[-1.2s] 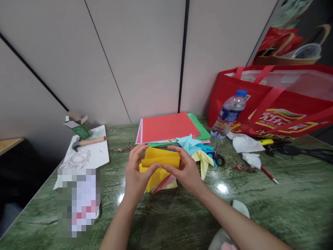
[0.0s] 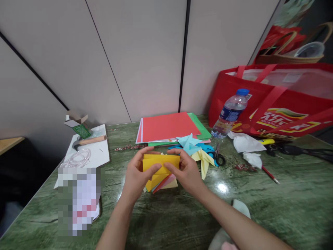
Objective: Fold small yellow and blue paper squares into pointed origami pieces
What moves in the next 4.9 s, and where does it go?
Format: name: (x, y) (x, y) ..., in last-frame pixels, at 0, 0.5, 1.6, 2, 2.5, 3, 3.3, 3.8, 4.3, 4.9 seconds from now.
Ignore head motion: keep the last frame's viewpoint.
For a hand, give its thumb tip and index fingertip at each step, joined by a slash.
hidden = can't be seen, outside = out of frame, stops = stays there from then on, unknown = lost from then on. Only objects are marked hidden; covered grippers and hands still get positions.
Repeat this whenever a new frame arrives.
left hand: (160, 164)/(154, 148) (161, 167)/(157, 157) (158, 162)/(155, 156) (158, 162)/(155, 155) (123, 153)/(112, 146) (117, 155)/(101, 152) (116, 155)/(100, 154) (119, 159)/(104, 154) (122, 162)/(112, 152) (132, 178)/(124, 177)
right hand: (166, 164)/(168, 154) (166, 163)/(168, 157) (169, 157)/(171, 162) stops

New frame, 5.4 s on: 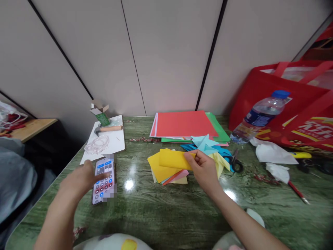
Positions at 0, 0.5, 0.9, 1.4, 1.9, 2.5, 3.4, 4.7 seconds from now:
smartphone: (104, 180) (105, 179) (107, 173) (110, 165) (112, 155) stops
left hand: (107, 174)/(93, 166) (112, 187)/(92, 164) unknown
right hand: (185, 154)/(185, 158) (186, 153)/(185, 157) (186, 152)/(186, 158) (186, 152)/(185, 157) (186, 149)/(185, 155) (188, 147)/(187, 152) (184, 150)/(185, 153) (184, 150)/(185, 152)

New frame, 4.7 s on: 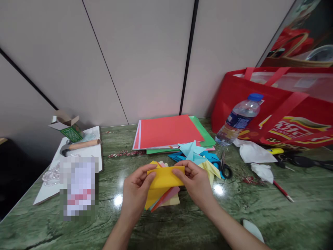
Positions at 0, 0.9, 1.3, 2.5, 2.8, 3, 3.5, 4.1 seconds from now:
left hand: (157, 173)/(157, 168) (157, 175)/(158, 172) (160, 175)/(156, 164) (175, 183)/(170, 175) (169, 179)/(165, 180) (168, 180)/(164, 183) (163, 177)/(161, 180) (163, 179)/(161, 170)
right hand: (173, 169)/(175, 169) (172, 170)/(174, 171) (172, 171)/(172, 175) (176, 167)/(176, 172) (176, 167)/(176, 173) (176, 168)/(176, 174) (178, 166)/(177, 172) (171, 173)/(172, 178)

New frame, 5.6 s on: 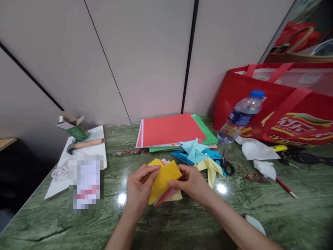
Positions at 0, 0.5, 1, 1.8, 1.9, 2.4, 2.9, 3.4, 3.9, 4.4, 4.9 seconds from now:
yellow paper square: (166, 176) (162, 177) (161, 175) (167, 169) (168, 168) (165, 168) (161, 169) (167, 168) (172, 162) (171, 164) (169, 169)
left hand: (159, 172)/(162, 169) (155, 169)/(158, 166) (155, 169)/(155, 165) (164, 173)/(159, 162) (169, 176)/(167, 177) (167, 175)/(165, 179) (166, 176)/(163, 179) (165, 176)/(162, 172) (152, 164)/(153, 165) (156, 165)/(160, 172) (166, 172)/(168, 172)
right hand: (167, 184)/(169, 177) (169, 176)/(174, 172) (174, 171)/(173, 168) (171, 176)/(171, 166) (171, 174)/(173, 166) (173, 173)/(175, 165) (180, 161)/(182, 155) (173, 172)/(175, 165) (177, 164)/(178, 159) (176, 165)/(177, 161) (176, 168)/(176, 158)

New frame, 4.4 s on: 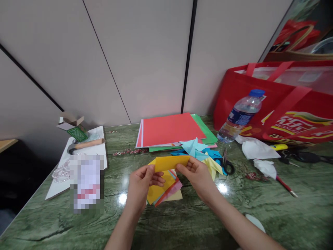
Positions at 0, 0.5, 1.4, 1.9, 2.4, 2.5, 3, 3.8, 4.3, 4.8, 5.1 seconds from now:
yellow paper square: (171, 163) (169, 169) (166, 161) (171, 172) (171, 169) (170, 169) (170, 169) (169, 170) (167, 174) stops
left hand: (156, 164)/(159, 172) (165, 172)/(168, 172) (161, 168)/(165, 162) (166, 173)/(167, 167) (170, 178)/(169, 166) (169, 176)/(168, 166) (169, 175)/(168, 167) (168, 178)/(170, 172) (169, 186)/(172, 177) (169, 190)/(172, 186) (169, 190)/(173, 186)
right hand: (176, 165)/(176, 161) (175, 167)/(176, 158) (172, 172)/(174, 176) (171, 175)/(173, 171) (172, 173)/(173, 167) (172, 172)/(173, 167) (172, 173)/(176, 170) (172, 174)/(176, 170) (171, 178)/(175, 174) stops

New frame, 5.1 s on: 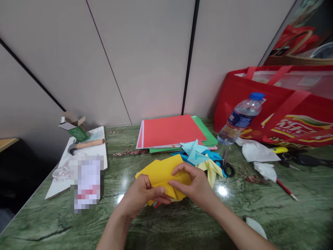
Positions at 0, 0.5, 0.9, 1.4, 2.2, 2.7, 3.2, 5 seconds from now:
yellow paper square: (167, 176) (167, 176) (167, 177) (171, 170) (171, 166) (165, 164) (168, 179) (162, 190)
left hand: (169, 191)/(173, 187) (169, 191)/(174, 187) (168, 188)/(173, 187) (168, 178)/(172, 174) (169, 175)/(172, 171) (166, 173)/(170, 169) (166, 185)/(167, 184) unknown
right hand: (172, 180)/(175, 177) (171, 180)/(174, 178) (171, 180)/(174, 179) (171, 178)/(181, 151) (170, 178)/(185, 152) (173, 174)/(178, 158) (180, 167)/(184, 150) (170, 183)/(163, 175)

